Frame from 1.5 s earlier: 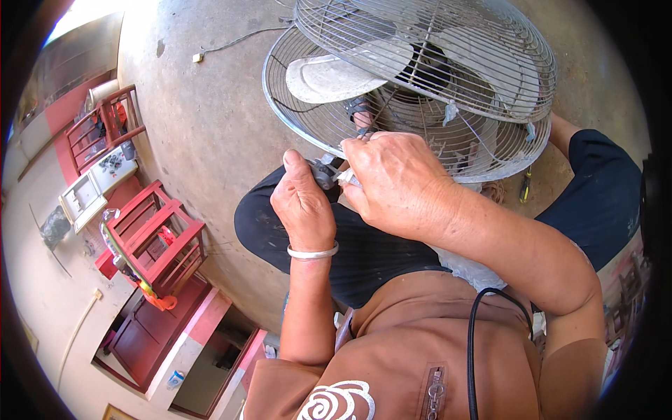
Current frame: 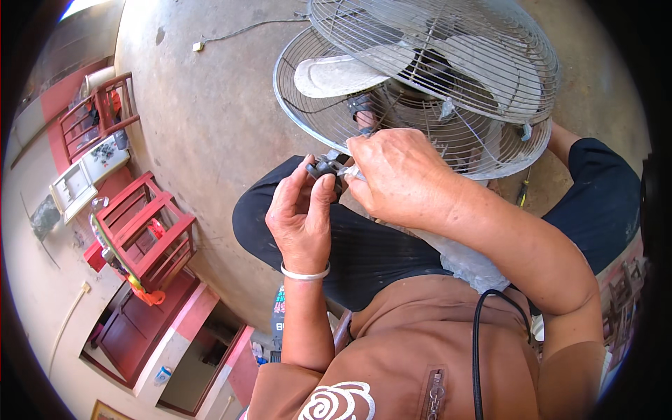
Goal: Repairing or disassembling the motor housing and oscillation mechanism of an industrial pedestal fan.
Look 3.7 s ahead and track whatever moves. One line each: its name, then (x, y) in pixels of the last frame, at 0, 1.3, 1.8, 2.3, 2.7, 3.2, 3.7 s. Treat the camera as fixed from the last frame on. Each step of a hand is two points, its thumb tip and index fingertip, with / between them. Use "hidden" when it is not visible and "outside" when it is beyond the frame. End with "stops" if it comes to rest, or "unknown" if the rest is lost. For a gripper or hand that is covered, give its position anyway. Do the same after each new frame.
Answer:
left hand: (323, 177)/(310, 157) (329, 186)/(307, 157) (326, 177)/(303, 152) (299, 146)/(317, 175) (317, 162)/(314, 164) (332, 179)/(314, 159) (332, 181)/(304, 155)

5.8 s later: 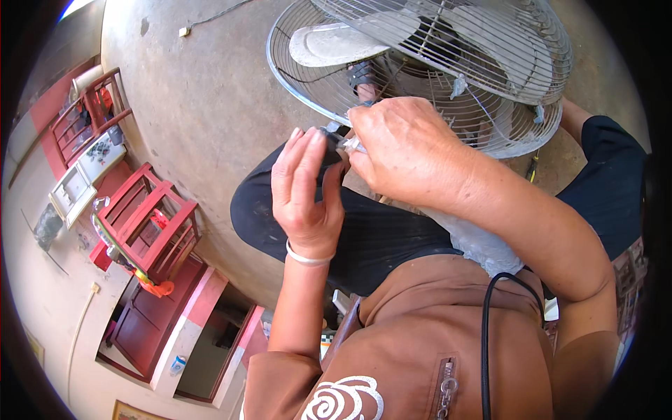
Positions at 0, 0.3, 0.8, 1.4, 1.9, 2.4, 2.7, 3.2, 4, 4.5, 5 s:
black three-lobed knob: (329, 148) (322, 147) (316, 150) (315, 147) (319, 149) (325, 148) (322, 149) (318, 148) (316, 148) (323, 153) (316, 153)
left hand: (326, 162)/(315, 131) (336, 159)/(329, 139) (335, 156)/(304, 129) (314, 158)/(302, 135) (312, 151)/(307, 139) (328, 155)/(314, 135) (336, 155)/(311, 135) (299, 150)/(300, 138) (333, 165)/(294, 131) (341, 168)/(304, 131) (333, 167)/(291, 125)
right hand: (360, 152)/(370, 137) (359, 153)/(370, 142) (357, 155)/(369, 140) (359, 160)/(364, 150) (351, 162)/(363, 144) (358, 160)/(364, 149) (358, 160)/(365, 148) (358, 163)/(363, 149) (353, 161)/(362, 141) stops

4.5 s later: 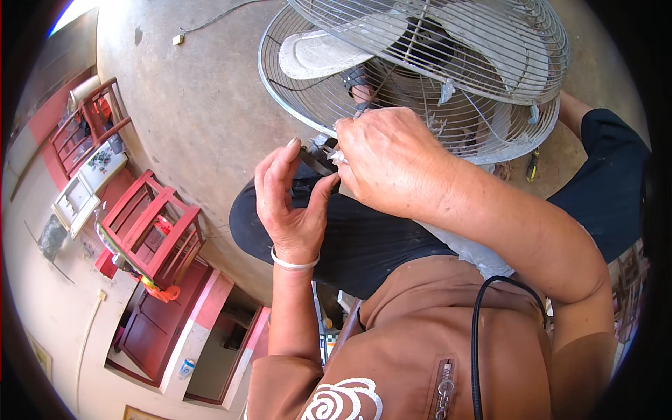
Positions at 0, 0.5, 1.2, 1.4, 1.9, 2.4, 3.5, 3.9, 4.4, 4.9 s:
left hand: (336, 177)/(296, 143) (328, 176)/(285, 136) (295, 147)/(316, 160) (285, 147)/(317, 159) (279, 134)/(319, 161) (313, 171)/(289, 140) (310, 165)/(298, 145) (293, 138)/(303, 143) (312, 170)/(289, 144) (292, 141)/(306, 155)

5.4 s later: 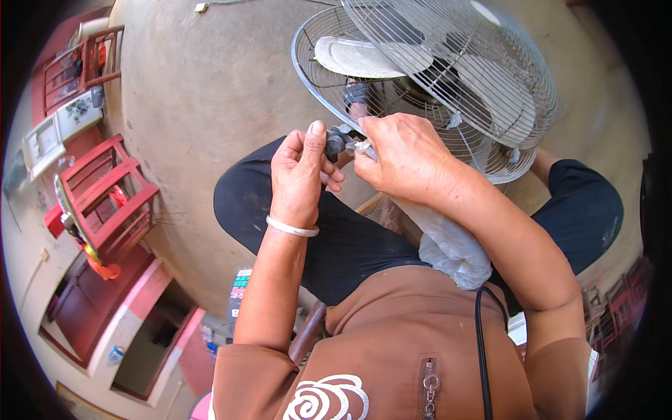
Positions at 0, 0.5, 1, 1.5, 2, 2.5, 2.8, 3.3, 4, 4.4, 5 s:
black three-lobed knob: (334, 144) (351, 166) (368, 182) (410, 216) (427, 217) (447, 230) (439, 221) (399, 223) (393, 241) (394, 233) (416, 221)
metal fan head with wire cage and bracket: (428, 84) (402, 88) (388, 87) (414, 111) (412, 96) (428, 86) (434, 92) (432, 117) (488, 135) (496, 131) (496, 141)
left hand: (317, 122)/(324, 148) (330, 143)/(351, 154) (342, 153)/(356, 161) (447, 223)/(443, 208) (462, 220)/(457, 209) (479, 231)/(472, 220) (473, 227)/(469, 220) (439, 228)/(427, 208) (387, 257)/(390, 203) (385, 248)/(385, 208) (414, 228)/(409, 217)
right hand: (362, 154)/(376, 145) (392, 174)/(403, 160) (393, 168)/(400, 148) (470, 242)/(469, 200) (464, 223)/(483, 201) (491, 247)/(496, 203) (477, 238)/(488, 203) (467, 242)/(478, 213) (443, 221)/(454, 184) (440, 221)/(446, 194) (439, 224)/(449, 195)

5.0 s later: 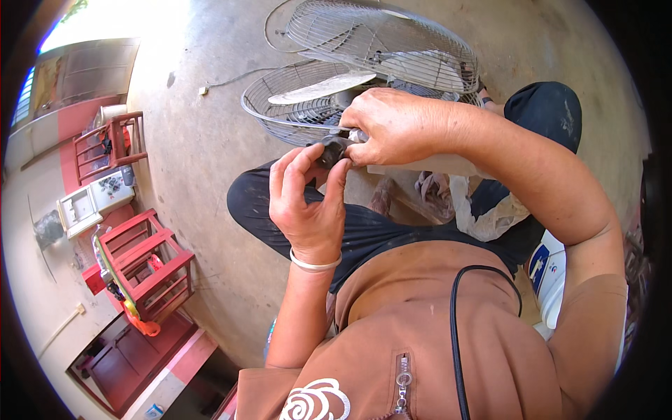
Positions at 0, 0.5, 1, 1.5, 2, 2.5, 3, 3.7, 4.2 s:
black three-lobed knob: (331, 154) (335, 151) (331, 155) (327, 162) (286, 189) (304, 188) (300, 190) (326, 164) (318, 163)
metal fan head with wire cage and bracket: (365, 82) (365, 83) (356, 83) (353, 82) (343, 88) (332, 87) (330, 87) (349, 81) (354, 83)
left hand: (337, 164)/(320, 150) (341, 164)/(323, 144) (340, 167)/(319, 151) (329, 168)/(307, 160) (271, 191)/(289, 167) (285, 191)/(311, 161) (282, 200)/(307, 166) (344, 169)/(314, 154) (329, 172)/(307, 148)

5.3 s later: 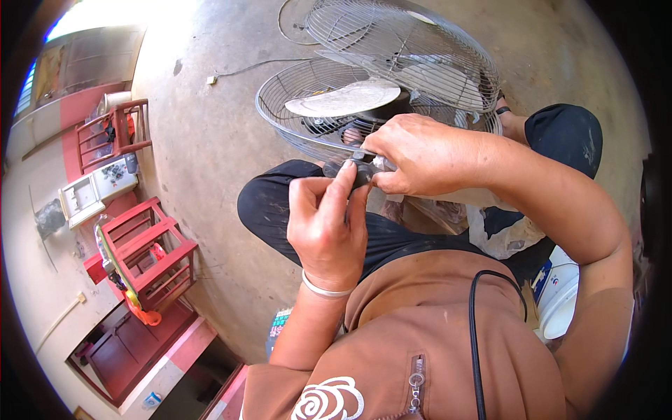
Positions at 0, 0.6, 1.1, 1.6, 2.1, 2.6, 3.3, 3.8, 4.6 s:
metal fan head with wire cage and bracket: (382, 90) (379, 86) (381, 88) (381, 91) (379, 94) (379, 95) (380, 94) (378, 94) (363, 102)
left hand: (358, 190)/(352, 165) (346, 208)/(359, 187) (362, 198)/(338, 172) (351, 194)/(351, 171) (358, 198)/(321, 173) (340, 201)/(346, 165) (355, 203)/(321, 161) (340, 200)/(321, 164) (353, 198)/(327, 157)

